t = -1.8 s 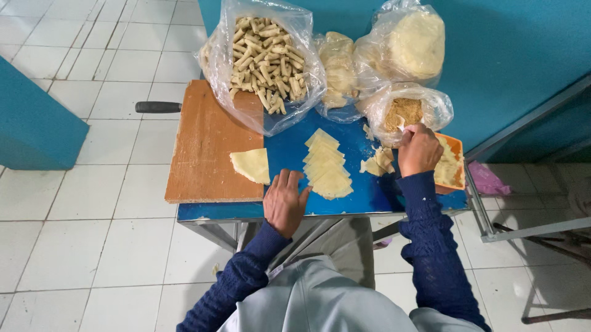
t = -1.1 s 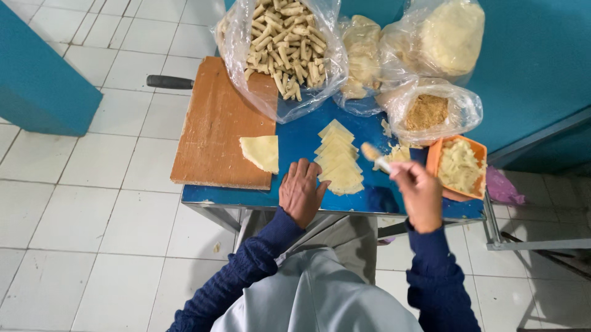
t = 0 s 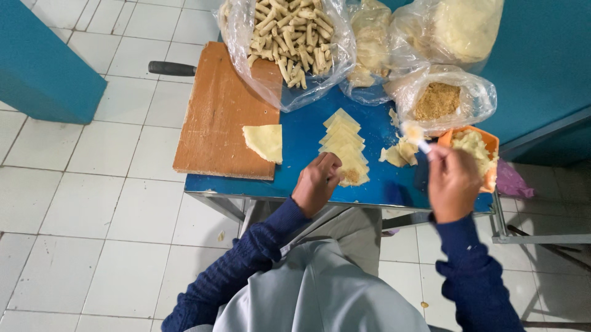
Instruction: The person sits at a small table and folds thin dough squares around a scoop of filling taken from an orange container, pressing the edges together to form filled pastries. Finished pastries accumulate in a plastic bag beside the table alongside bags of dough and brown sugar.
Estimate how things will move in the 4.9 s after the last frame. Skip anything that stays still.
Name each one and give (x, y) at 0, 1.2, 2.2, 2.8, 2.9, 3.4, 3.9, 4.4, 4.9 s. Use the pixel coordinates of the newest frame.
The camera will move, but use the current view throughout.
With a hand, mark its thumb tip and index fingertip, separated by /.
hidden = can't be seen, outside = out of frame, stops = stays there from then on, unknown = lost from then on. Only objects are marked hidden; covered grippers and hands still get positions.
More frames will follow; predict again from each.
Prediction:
white plastic spoon: (418, 139) (438, 107) stops
thin dough wrapper: (351, 173) (349, 174) (349, 171) (347, 166) (347, 165) (348, 160) (344, 151) (331, 92) (268, 57)
left hand: (341, 179)/(338, 167) (337, 177)/(341, 167) (344, 171)/(344, 167) (345, 168)/(343, 164) (345, 165)/(343, 163) (336, 179)/(342, 165) (338, 190)/(344, 170) stops
right hand: (433, 153)/(435, 152) (363, 189)/(362, 174) (355, 173)/(351, 165) (352, 166)/(353, 162) (352, 167)/(354, 161) (358, 171)/(354, 158) (360, 151)/(344, 124) (340, 92)/(342, 64) (445, 105)/(450, 108)

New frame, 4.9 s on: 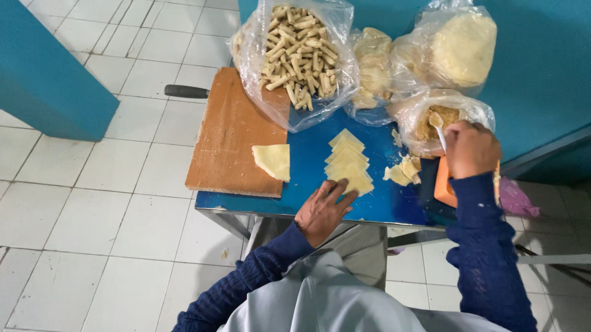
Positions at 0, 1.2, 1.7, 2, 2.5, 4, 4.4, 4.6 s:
white plastic spoon: (439, 128) (437, 132) (367, 184) (365, 188) (400, 165) (442, 129) stops
thin dough wrapper: (353, 182) (353, 182) (353, 182) (359, 189) (360, 186) (359, 192) stops
left hand: (348, 210)/(356, 192) (341, 194)/(340, 182) (338, 188)/(332, 182) (342, 188)/(336, 186) (347, 189)/(342, 180) (348, 201)/(351, 184) stops
right hand: (448, 128)/(453, 131) (441, 142)/(440, 142) (380, 191)/(381, 186) (387, 198)/(379, 189) (417, 178)/(418, 174) (373, 191)/(376, 187) (372, 190)/(376, 186) (370, 191)/(369, 182)

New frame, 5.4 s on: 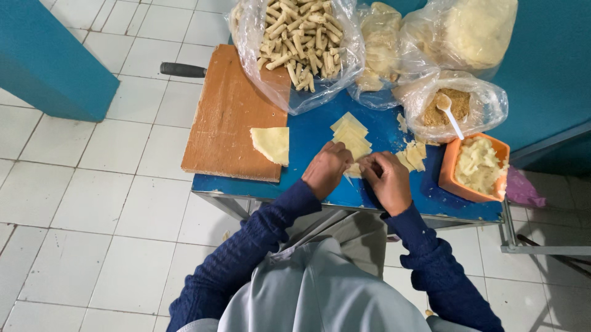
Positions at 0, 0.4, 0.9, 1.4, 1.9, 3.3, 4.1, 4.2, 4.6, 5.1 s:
white plastic spoon: (449, 113) (449, 113) (449, 113) (449, 113) (449, 113) (449, 110) (442, 119) (429, 131) (367, 170) (366, 172)
thin dough wrapper: (354, 171) (352, 170) (352, 169) (352, 165) (350, 151) hidden hidden hidden hidden hidden
thin dough wrapper: (357, 155) (357, 155) (357, 155) (357, 155) (357, 155) (357, 155) (357, 155) (357, 155) (357, 155) (357, 169)
left hand: (348, 165)/(349, 162) (350, 173)/(348, 168) (349, 168)/(348, 164) (341, 173)/(345, 165) (341, 188)/(348, 171) (345, 190)/(352, 171) (343, 184)/(351, 168) (338, 178)/(340, 163) (335, 169)/(328, 162) (337, 167)/(338, 163)
right hand: (363, 167)/(363, 161) (358, 172)/(358, 166) (356, 166)/(357, 162) (361, 173)/(359, 162) (368, 152)/(349, 127) (455, 125)/(457, 122) (450, 137)/(449, 126) (437, 148)/(435, 136) (385, 181)/(379, 171) (392, 189)/(379, 173)

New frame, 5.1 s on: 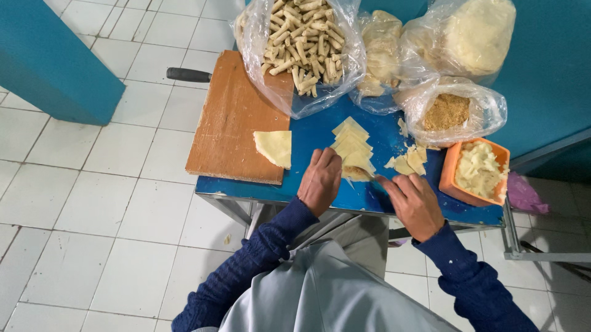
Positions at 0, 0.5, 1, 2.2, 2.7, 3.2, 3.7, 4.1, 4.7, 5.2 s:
white plastic spoon: (366, 174) (448, 127) (441, 125) stops
thin dough wrapper: (356, 170) (357, 169) (357, 167) (356, 165) (355, 166) (352, 167) (355, 169) (353, 167) (353, 165) (351, 155)
left hand: (338, 170)/(338, 166) (345, 169)/(342, 165) (346, 178)/(346, 163) (349, 163)/(350, 162) (348, 160)/(349, 160) (343, 165)/(346, 159) (352, 170)/(351, 164) (351, 164)/(349, 159) (352, 164)/(350, 159) (344, 179)/(348, 163)
right hand: (391, 191)/(379, 176) (453, 139)/(450, 136) (390, 168)/(388, 161) (364, 164)/(364, 159) (362, 172)/(360, 161) (358, 168)/(360, 164) (358, 167)/(358, 161) (358, 165)/(360, 160) (359, 164)/(360, 158) (367, 162)/(356, 144)

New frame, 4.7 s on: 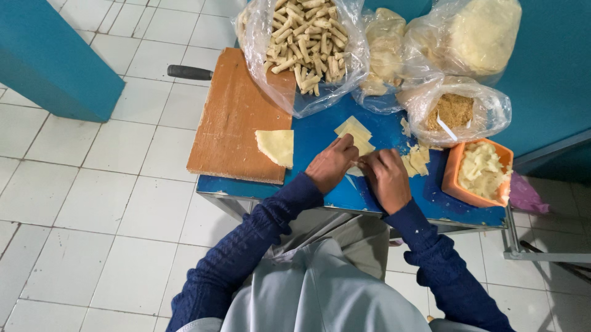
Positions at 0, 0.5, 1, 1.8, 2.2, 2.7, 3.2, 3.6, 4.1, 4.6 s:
white plastic spoon: (444, 126) (444, 126) (444, 126) (441, 125) (440, 122) (446, 124) (370, 164) (364, 166) (369, 165) (444, 124)
thin dough wrapper: (356, 166) (354, 156) (355, 149) (294, 92) stops
thin dough wrapper: (362, 150) (362, 150) (362, 150) (362, 150) (362, 150) (362, 150) (362, 150) (364, 171) stops
left hand: (355, 165)/(353, 160) (347, 180)/(351, 164) (347, 186)/(350, 170) (346, 183)/(350, 169) (346, 183)/(351, 168) (342, 175)/(346, 164) (338, 167)/(332, 158) (341, 165)/(341, 160) (348, 165)/(346, 157) (351, 174)/(351, 156)
right hand: (362, 165)/(363, 159) (370, 163)/(359, 145) (360, 153)/(358, 121) (448, 132)/(451, 129) (449, 132)/(449, 128) (457, 145)/(456, 139) (393, 179)/(389, 173) (395, 180)/(387, 171) (403, 177)/(396, 171) (448, 135)/(445, 128)

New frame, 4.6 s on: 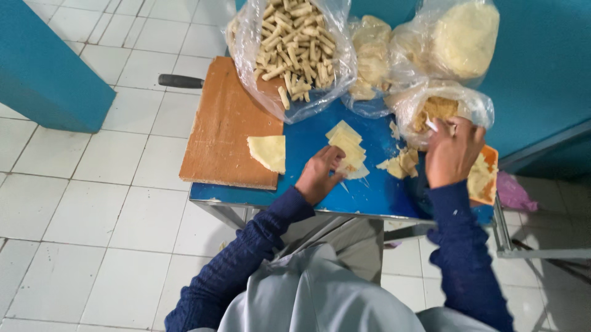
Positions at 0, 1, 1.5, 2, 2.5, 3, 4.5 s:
left hand: (343, 176)/(342, 158) (342, 172)/(344, 162) (341, 176)/(345, 165) (340, 161)/(343, 159) (339, 169)/(343, 162) (341, 163)/(342, 160) (346, 165)/(344, 159)
right hand: (435, 135)/(432, 128) (358, 178)/(361, 164) (354, 176)/(357, 163) (355, 163)/(355, 157) (352, 166)/(351, 162) (352, 164)/(353, 160) (350, 161)/(353, 157)

